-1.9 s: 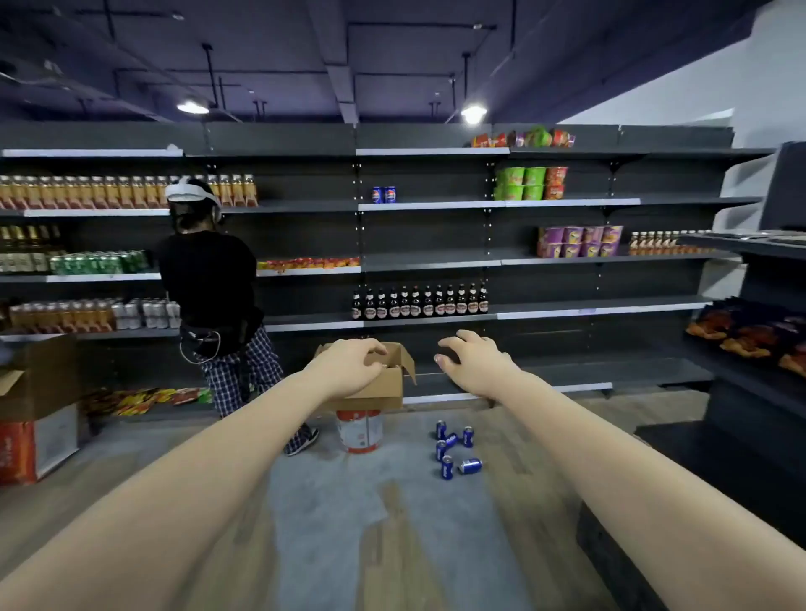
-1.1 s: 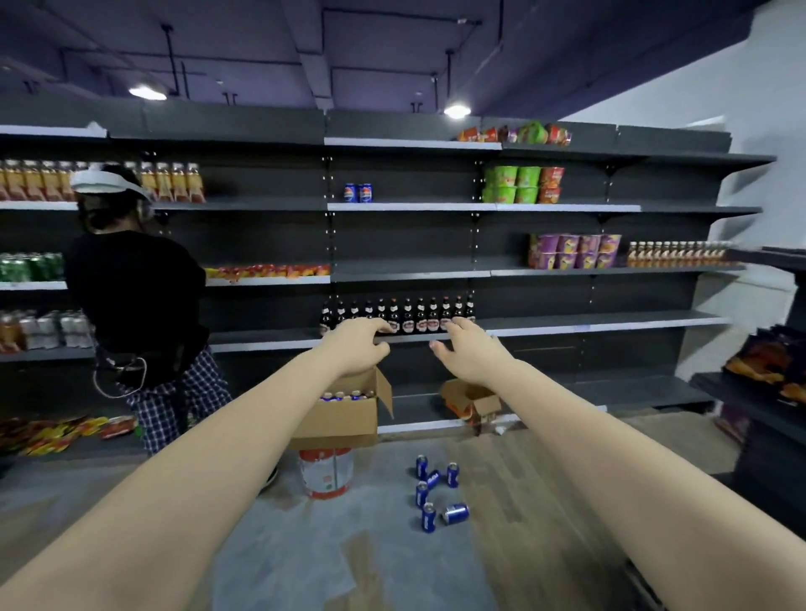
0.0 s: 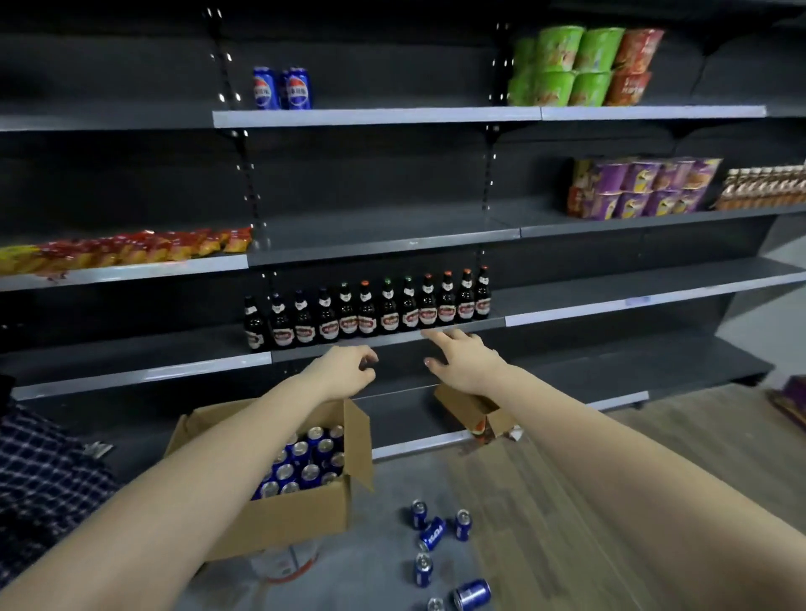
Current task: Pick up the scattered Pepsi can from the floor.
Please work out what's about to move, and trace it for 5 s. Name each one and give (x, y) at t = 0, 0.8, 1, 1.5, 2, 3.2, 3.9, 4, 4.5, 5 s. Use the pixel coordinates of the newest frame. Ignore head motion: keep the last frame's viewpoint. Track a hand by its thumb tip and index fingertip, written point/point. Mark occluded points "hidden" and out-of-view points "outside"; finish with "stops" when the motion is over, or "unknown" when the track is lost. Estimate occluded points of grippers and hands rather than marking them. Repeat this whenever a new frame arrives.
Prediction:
blue Pepsi can: (423, 569) (423, 569) (423, 569) (423, 569) hidden (387, 228) (322, 192) (315, 194) (304, 215) (297, 215)
left hand: (373, 368)/(376, 357) (410, 405)/(412, 406) (422, 465)/(421, 466) (427, 571)/(415, 545) (432, 573)/(425, 553) (386, 224)/(396, 214) (320, 185)/(335, 174) (311, 181)/(323, 162) (293, 236)/(284, 231) (292, 238)/(281, 233)
right hand: (426, 356)/(422, 327) (438, 401)/(436, 390) (439, 459)/(434, 449) (459, 559)/(447, 542) (442, 539)/(439, 534) (407, 234)/(404, 235) (314, 201)/(323, 192) (306, 201)/(317, 192) (295, 223)/(309, 216) (290, 223)/(303, 216)

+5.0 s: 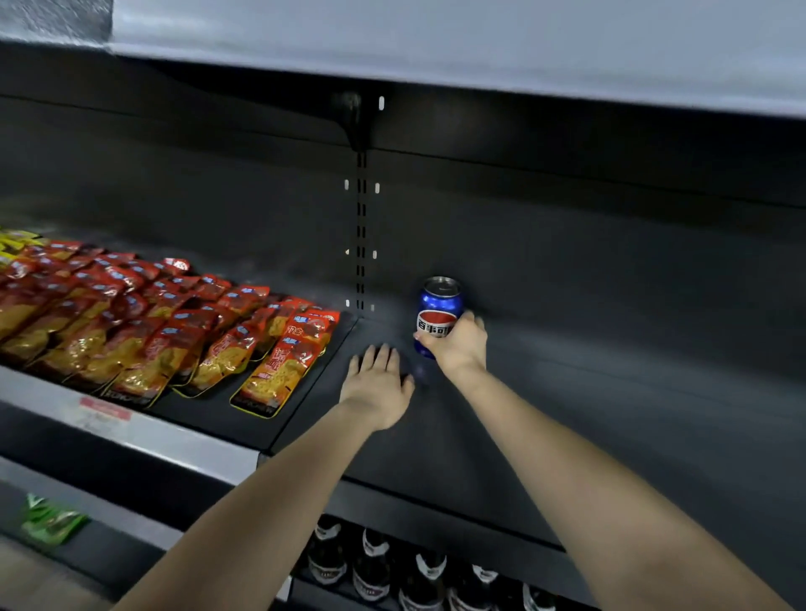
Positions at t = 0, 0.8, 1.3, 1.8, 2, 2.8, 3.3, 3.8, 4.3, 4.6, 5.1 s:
left hand: (407, 371)/(391, 343) (401, 394)/(396, 354) outside outside outside outside outside outside outside unknown
right hand: (414, 335)/(453, 317) (439, 361)/(494, 312) outside outside outside outside outside outside outside unknown

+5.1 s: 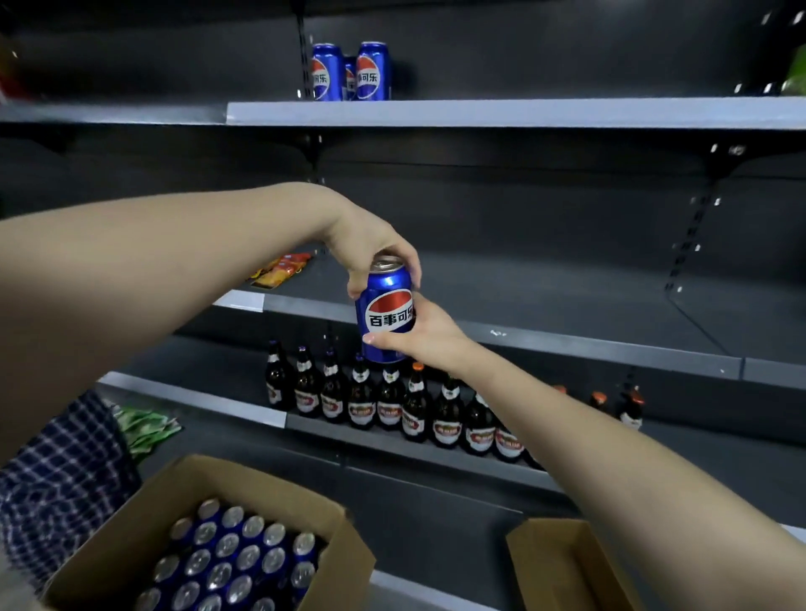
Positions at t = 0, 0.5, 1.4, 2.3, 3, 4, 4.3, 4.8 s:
blue Pepsi can: (387, 310) (394, 230) (382, 245) stops
left hand: (356, 299)/(415, 285) (351, 215)/(364, 204) (370, 275)/(348, 265) (391, 272)/(385, 264) outside outside outside outside/(440, 587)
right hand: (367, 338)/(383, 302) (379, 246)/(403, 237) (369, 262)/(395, 253) (418, 262)/(437, 247) outside outside outside (509, 574)/(505, 569)

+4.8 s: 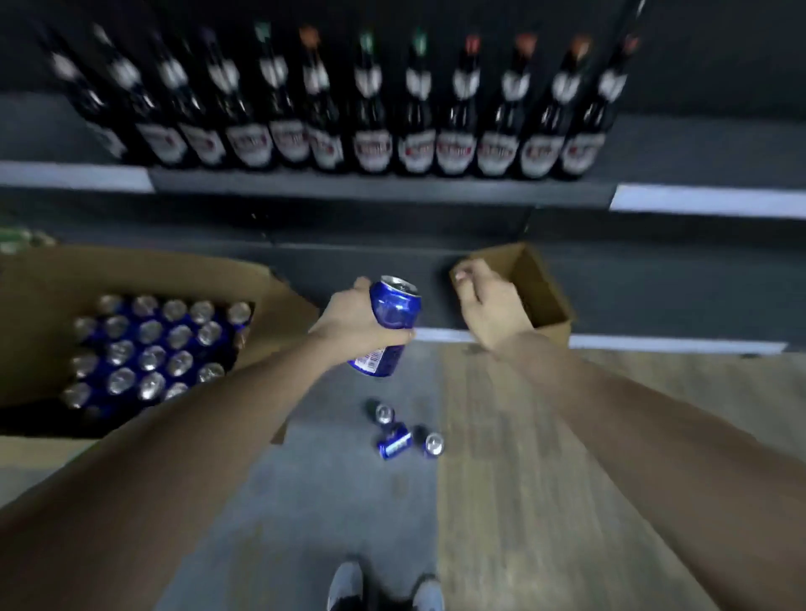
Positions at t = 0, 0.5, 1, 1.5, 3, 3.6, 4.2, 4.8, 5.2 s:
blue Pepsi can: (387, 326) hidden outside outside outside outside outside stops
left hand: (415, 331)/(380, 304) outside outside outside outside outside outside outside outside
right hand: (461, 273)/(456, 271) outside outside outside outside outside outside outside outside

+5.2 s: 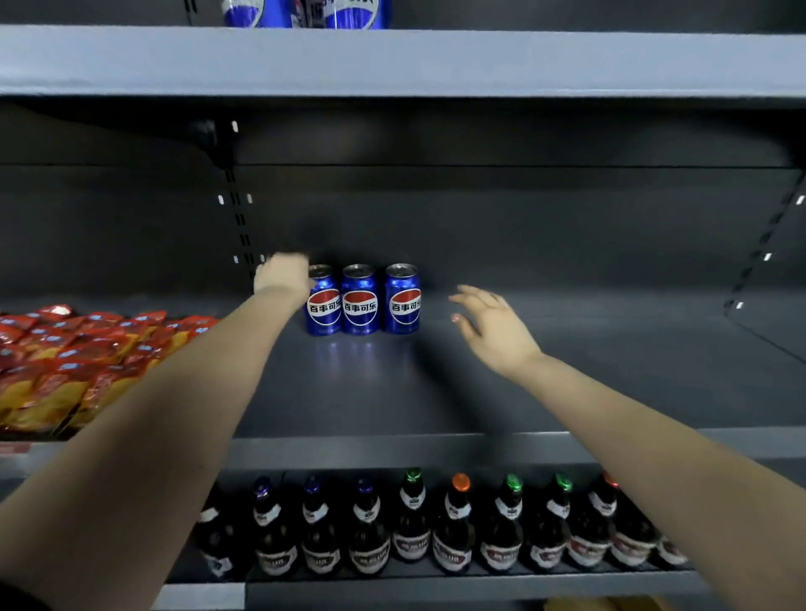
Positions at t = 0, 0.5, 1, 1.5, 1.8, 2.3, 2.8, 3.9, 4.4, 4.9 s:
blue Pepsi can: hidden hidden hidden hidden hidden outside outside outside outside (511, 329)
left hand: (310, 280)/(298, 269) (322, 293)/(325, 276) (329, 296)/(329, 270) (300, 266)/(299, 243) (412, 345)/(418, 335) outside outside outside outside/(646, 582) (487, 289)/(551, 288)
right hand: (456, 314)/(451, 295) (359, 286)/(349, 264) (363, 283)/(352, 264) (460, 245)/(444, 228) (525, 324)/(505, 323) outside outside outside (717, 567)/(667, 541) (490, 354)/(493, 302)

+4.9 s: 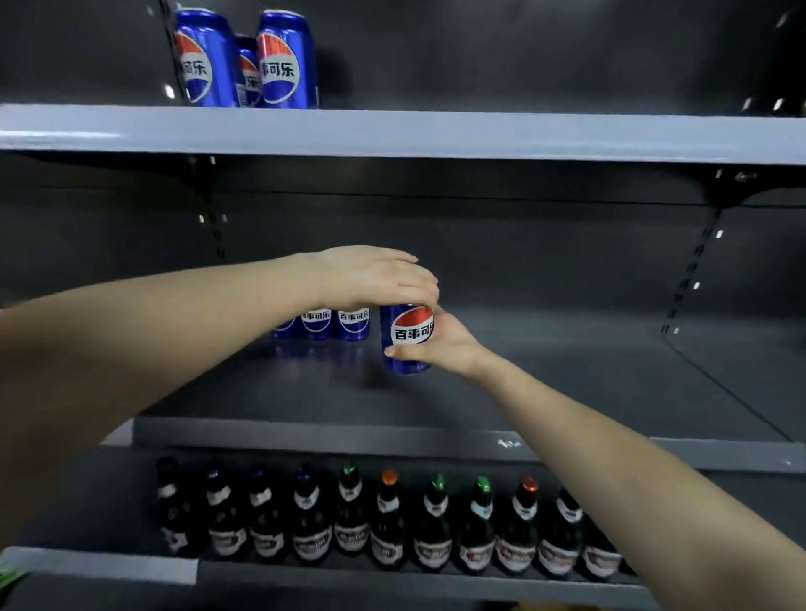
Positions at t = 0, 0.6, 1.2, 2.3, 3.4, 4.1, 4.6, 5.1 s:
blue Pepsi can: (408, 334) (394, 311) (385, 309) stops
blue Pepsi can: outside outside outside outside outside outside (432, 363) (443, 316)
left hand: (386, 299)/(434, 300) (361, 352)/(354, 346) (366, 354)/(352, 347) outside outside outside/(471, 586) (394, 343)/(463, 341) (397, 357)/(404, 351)
right hand: (385, 353)/(404, 312) (370, 330)/(401, 311) (373, 334)/(413, 301) outside outside outside/(493, 537) (420, 389)/(437, 346) (421, 328)/(447, 322)

